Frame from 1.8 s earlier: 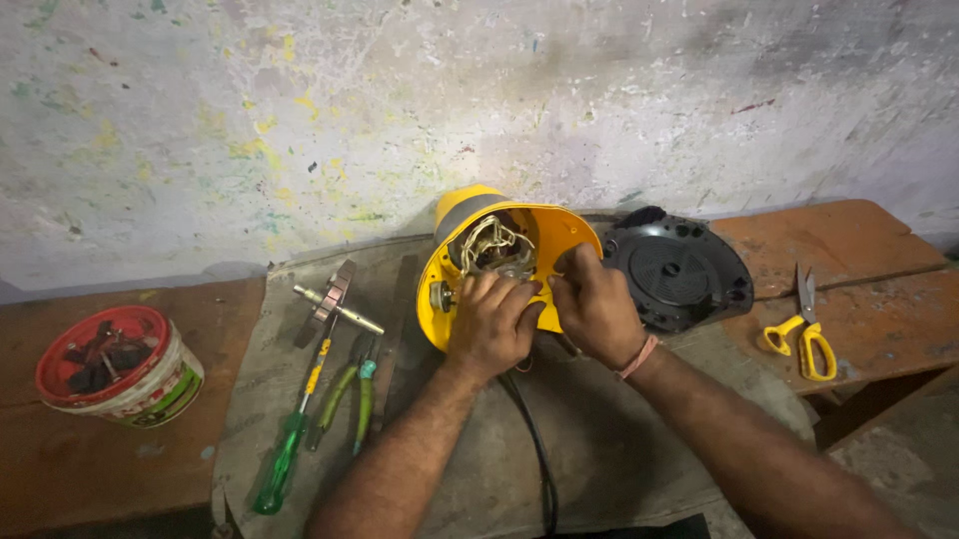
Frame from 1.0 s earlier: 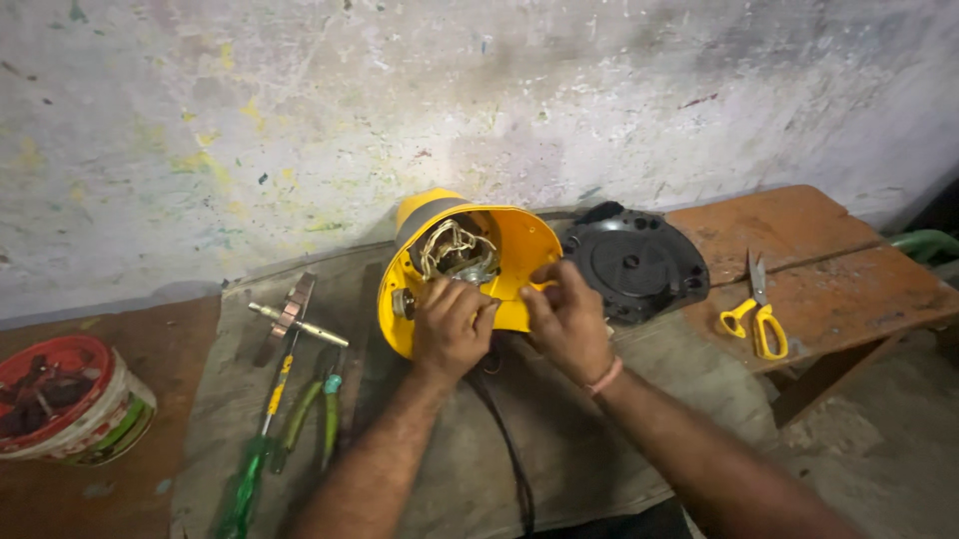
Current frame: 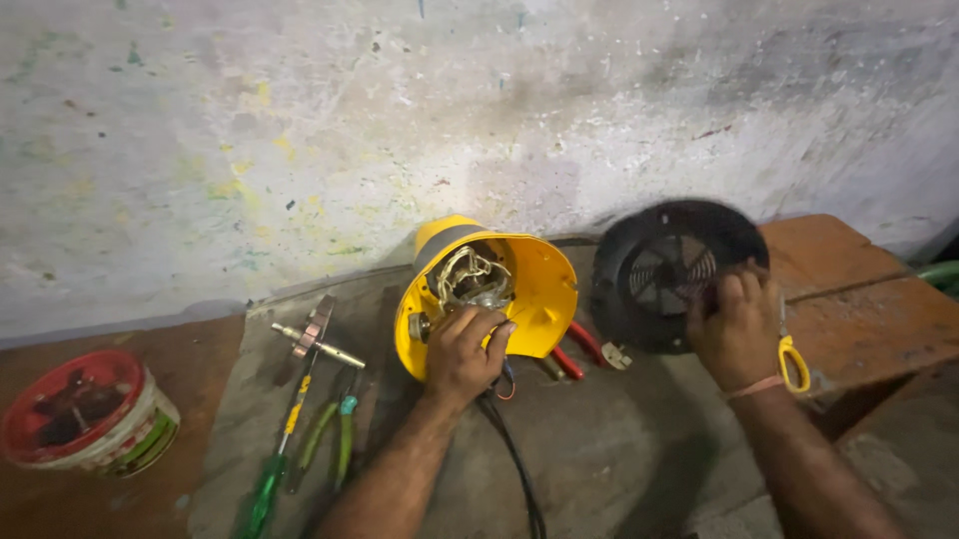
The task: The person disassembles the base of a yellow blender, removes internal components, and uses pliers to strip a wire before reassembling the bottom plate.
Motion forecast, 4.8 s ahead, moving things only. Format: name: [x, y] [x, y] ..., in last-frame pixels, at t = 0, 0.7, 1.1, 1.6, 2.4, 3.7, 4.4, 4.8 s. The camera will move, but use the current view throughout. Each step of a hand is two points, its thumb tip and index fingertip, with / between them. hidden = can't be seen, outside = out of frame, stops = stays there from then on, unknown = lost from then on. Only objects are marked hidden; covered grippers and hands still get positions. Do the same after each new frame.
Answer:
black round vented base plate: [677, 275] [643, 245] [637, 250] [677, 291] [611, 404] [568, 406] stops
black power cord: [514, 451] [515, 453] [517, 455] [514, 462] [525, 492] outside stops
left hand: [510, 324]/[502, 317] [507, 323]/[501, 317] [509, 322]/[501, 316] [501, 344]/[494, 338] [501, 350]/[494, 339] [518, 355]/[512, 347] [526, 366]/[529, 355] [533, 366]/[523, 367]
right hand: [696, 294]/[713, 287] [663, 279]/[706, 230] [688, 292]/[690, 276] [683, 372]/[714, 343] [657, 326]/[645, 323] [643, 371]/[628, 328] stops

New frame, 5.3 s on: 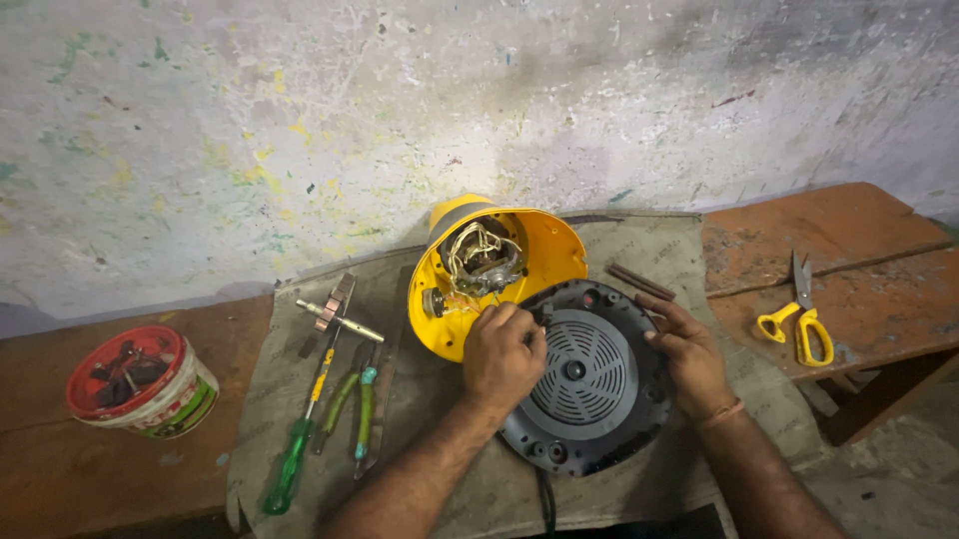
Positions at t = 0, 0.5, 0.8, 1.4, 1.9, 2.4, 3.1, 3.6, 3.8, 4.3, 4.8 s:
black round vented base plate: [577, 374] [578, 374] [577, 375] [576, 374] [575, 374] [574, 375] [574, 375] [572, 373] [582, 386] [581, 394] [605, 406]
left hand: [541, 330]/[531, 335] [542, 330]/[532, 334] [544, 332]/[533, 334] [545, 326]/[532, 335] [543, 327]/[531, 335] [548, 329]/[535, 333] [546, 327]/[532, 333] [537, 322]/[528, 323] [530, 318]/[525, 314] [479, 279]/[474, 271] [462, 290]/[461, 280]
right hand: [653, 339]/[639, 301] [649, 337]/[637, 298] [650, 338]/[636, 300] [645, 339]/[635, 300] [644, 334]/[633, 297] [647, 338]/[635, 301] [646, 337]/[635, 299] [644, 330]/[637, 302] [641, 334]/[639, 306] [650, 340]/[642, 324] [643, 326]/[630, 311]

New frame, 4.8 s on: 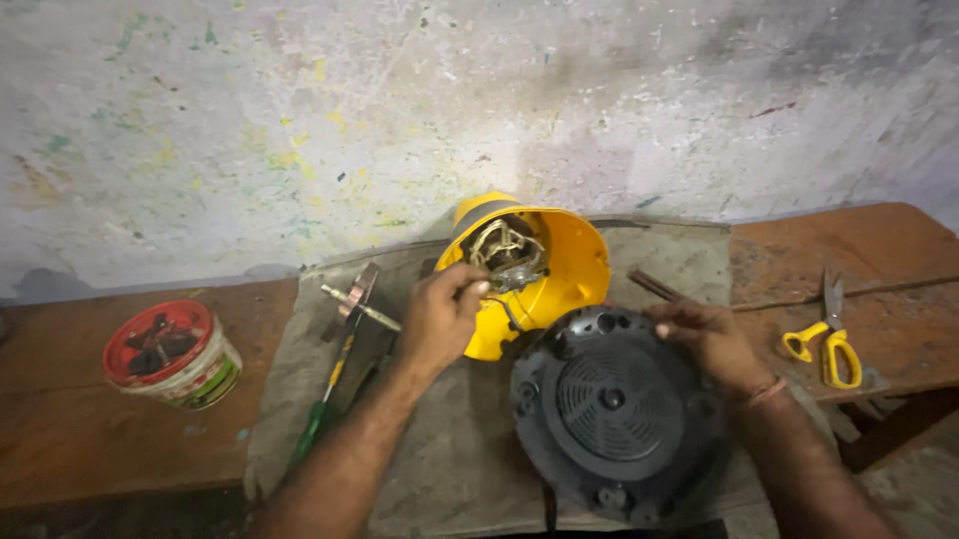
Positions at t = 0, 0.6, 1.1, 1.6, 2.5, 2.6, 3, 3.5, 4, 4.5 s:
black round vented base plate: [617, 409] [639, 396] [648, 395] [583, 397] [535, 392] stops
black power cord: [550, 506] [550, 506] [528, 455] [509, 487] [497, 471] [495, 463] [495, 442] [499, 434] [499, 427] [492, 406]
left hand: [483, 283]/[482, 273] [531, 397]/[497, 388] [529, 405]/[502, 395] [505, 370]/[492, 370] [512, 394]/[490, 371] [510, 386]/[487, 367] [508, 322]/[493, 283] [519, 318]/[532, 301] [524, 304]/[516, 305] [520, 295]/[521, 288]
right hand: [660, 332]/[648, 316] [682, 317]/[671, 302] [695, 318]/[684, 305] [642, 333]/[634, 316] [570, 341]/[576, 314] [556, 325]/[562, 293] [524, 270]/[518, 262] [533, 326]/[532, 309] [547, 307]/[553, 304] [532, 283]/[540, 293]

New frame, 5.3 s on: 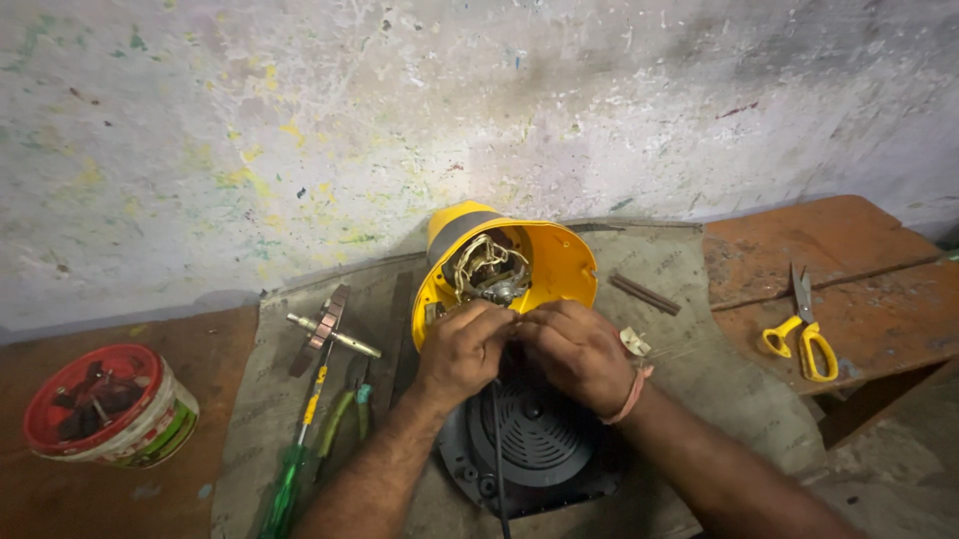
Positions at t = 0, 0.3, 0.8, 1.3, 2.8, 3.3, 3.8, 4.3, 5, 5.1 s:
black power cord: [498, 445] [498, 449] [499, 459] [499, 456] [505, 459] [505, 458] [503, 460] stops
left hand: [505, 325]/[509, 314] [508, 330]/[512, 326] [516, 335]/[510, 318] [510, 337]/[510, 333] [512, 332]/[510, 320] [503, 351]/[517, 338] [500, 344]/[515, 334] [496, 344]/[510, 334] [515, 355]/[523, 345] [519, 349]/[526, 339]
right hand: [532, 345]/[520, 326] [536, 344]/[532, 323] [536, 319]/[544, 311] [532, 316]/[536, 305] [633, 326]/[635, 339] [630, 335]/[630, 348] [625, 337]/[629, 347] [625, 338]/[631, 350] [599, 354]/[610, 335] [576, 362]/[578, 339]

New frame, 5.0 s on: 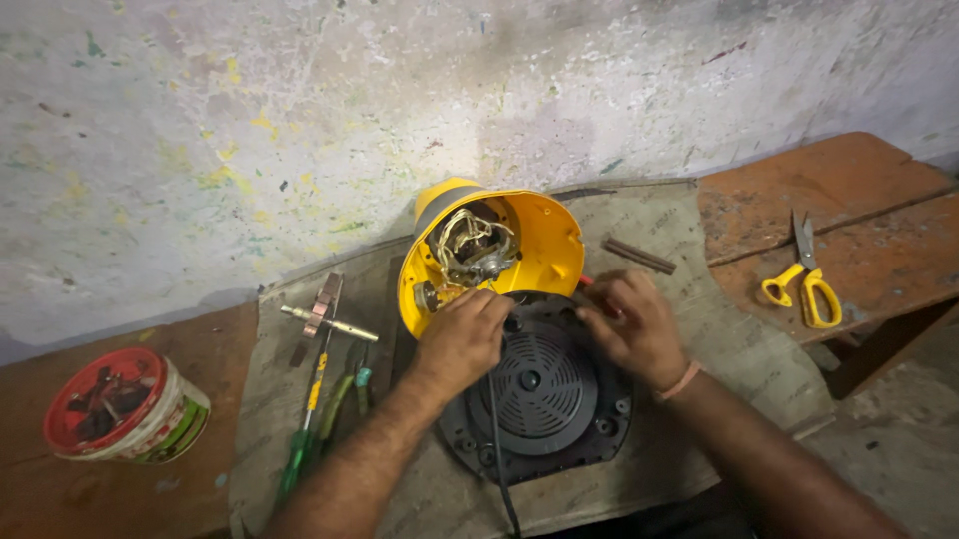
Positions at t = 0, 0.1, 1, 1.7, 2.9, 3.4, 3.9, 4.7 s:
left hand: [500, 321]/[506, 310] [503, 315]/[508, 304] [502, 307]/[501, 293] [503, 302]/[500, 293] [515, 315]/[509, 296] [527, 307]/[508, 301] [508, 308]/[509, 297] [512, 305]/[503, 293]
right hand: [582, 312]/[591, 291] [559, 321]/[559, 298] [532, 315]/[518, 297] [531, 303]/[523, 289] [570, 338]/[576, 311] [555, 351]/[564, 330] [557, 353]/[570, 337] [540, 342]/[544, 319]

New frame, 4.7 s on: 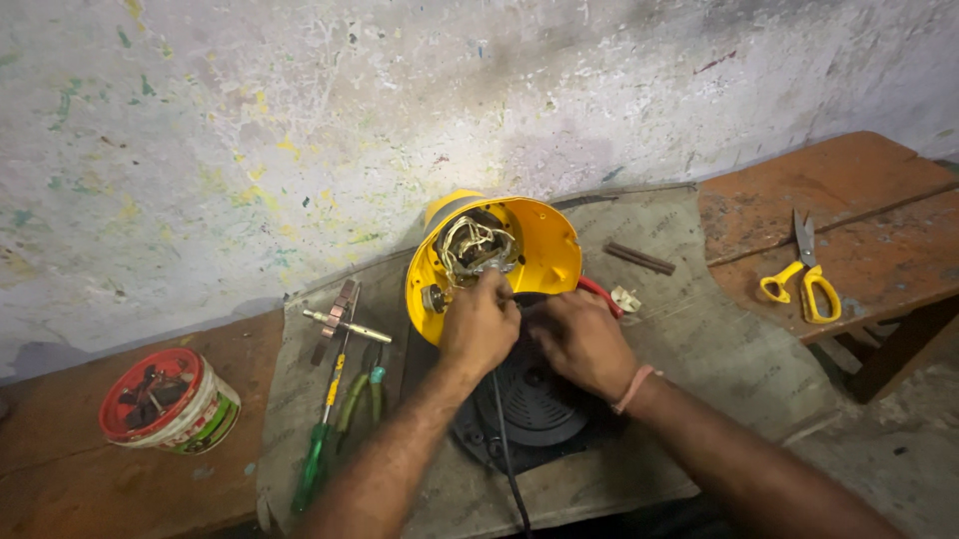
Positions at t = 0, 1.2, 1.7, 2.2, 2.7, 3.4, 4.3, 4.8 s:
left hand: [512, 302]/[504, 291] [509, 301]/[515, 272] [498, 313]/[487, 274] [495, 321]/[481, 281] [503, 312]/[488, 303] [505, 318]/[493, 308] [503, 314]/[498, 305] [509, 317]/[513, 296]
right hand: [537, 335]/[541, 314] [518, 308]/[521, 299] [511, 310]/[506, 299] [515, 315]/[502, 307] [515, 314]/[506, 304] [518, 311]/[512, 296] [526, 325]/[523, 307] [642, 339]/[652, 326]

